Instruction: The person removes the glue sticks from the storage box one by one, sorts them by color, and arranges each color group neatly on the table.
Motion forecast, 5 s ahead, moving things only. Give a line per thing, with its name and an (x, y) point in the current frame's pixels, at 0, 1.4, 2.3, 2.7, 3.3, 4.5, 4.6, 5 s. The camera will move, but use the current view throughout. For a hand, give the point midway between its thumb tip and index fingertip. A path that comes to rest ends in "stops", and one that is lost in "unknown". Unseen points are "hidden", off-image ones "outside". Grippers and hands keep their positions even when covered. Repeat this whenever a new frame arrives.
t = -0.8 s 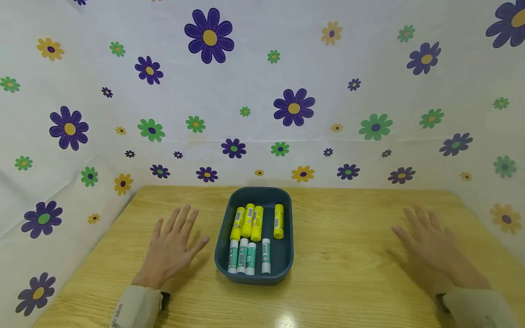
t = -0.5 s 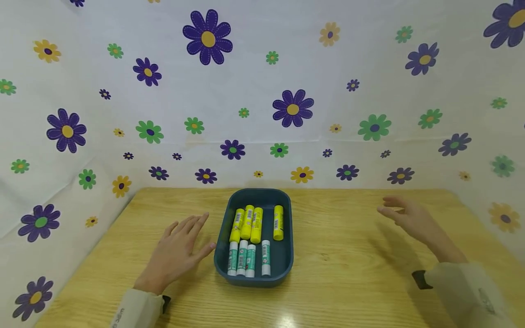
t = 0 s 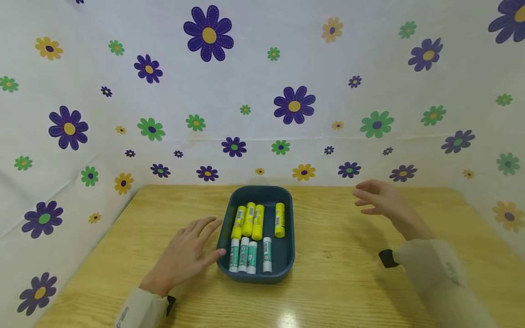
yellow glue stick: (258, 222) (258, 222) (258, 222) (258, 222) (257, 222) (276, 196) (279, 196) (293, 199)
right hand: (353, 188) (285, 178) (263, 190) (262, 201) (257, 208) (275, 189) (279, 188) (292, 190)

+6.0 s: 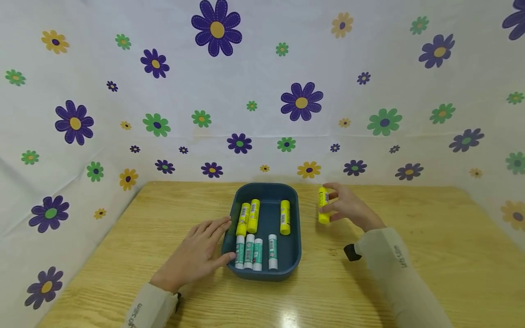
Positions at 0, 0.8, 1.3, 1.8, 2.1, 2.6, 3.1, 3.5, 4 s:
yellow glue stick: (323, 205) (331, 212) (334, 213) (334, 213) stops
right hand: (320, 197) (327, 205) (328, 207) (327, 206) (329, 205) (327, 187) (305, 177) (286, 179) (272, 188)

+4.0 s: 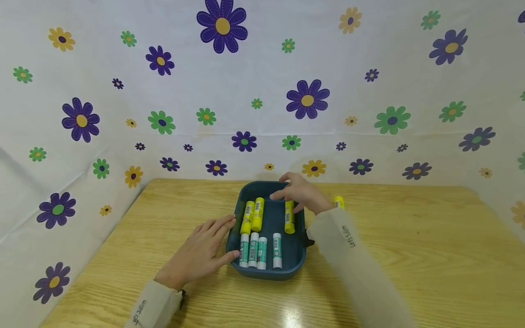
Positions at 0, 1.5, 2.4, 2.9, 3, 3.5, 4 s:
yellow glue stick: (290, 217) (267, 215) (265, 212) (274, 197) (280, 195) (306, 192) (330, 191)
right hand: (277, 187) (267, 200) (264, 204) (274, 188) (278, 186) (304, 182) (328, 182)

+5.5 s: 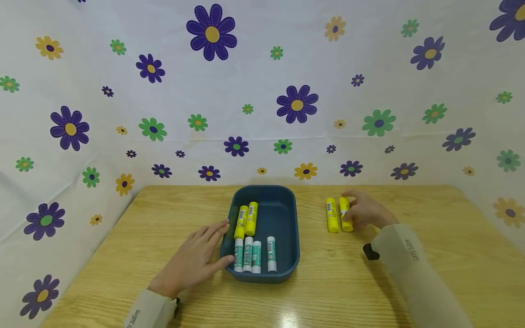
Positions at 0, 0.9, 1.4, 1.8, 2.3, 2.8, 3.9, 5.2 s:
right hand: (342, 207) (343, 195) (331, 183) (313, 176) (290, 181) (271, 189) (257, 203) (251, 210)

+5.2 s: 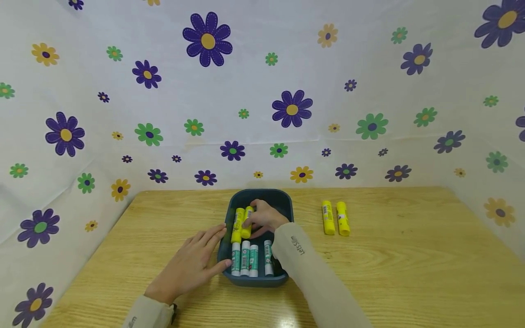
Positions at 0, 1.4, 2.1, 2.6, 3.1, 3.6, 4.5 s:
yellow glue stick: (247, 222) (283, 189) (314, 191) (334, 192) (348, 197) (355, 204) (355, 218)
right hand: (247, 214) (283, 182) (313, 184) (332, 185) (346, 190) (354, 197) (352, 211)

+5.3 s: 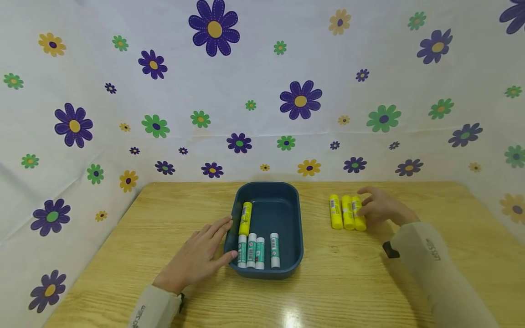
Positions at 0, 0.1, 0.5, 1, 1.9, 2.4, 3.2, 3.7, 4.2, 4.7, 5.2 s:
right hand: (358, 203) (357, 202) (357, 201) (358, 199) (357, 181) (327, 170) (282, 177) (269, 188) (257, 195) (250, 203) (245, 206)

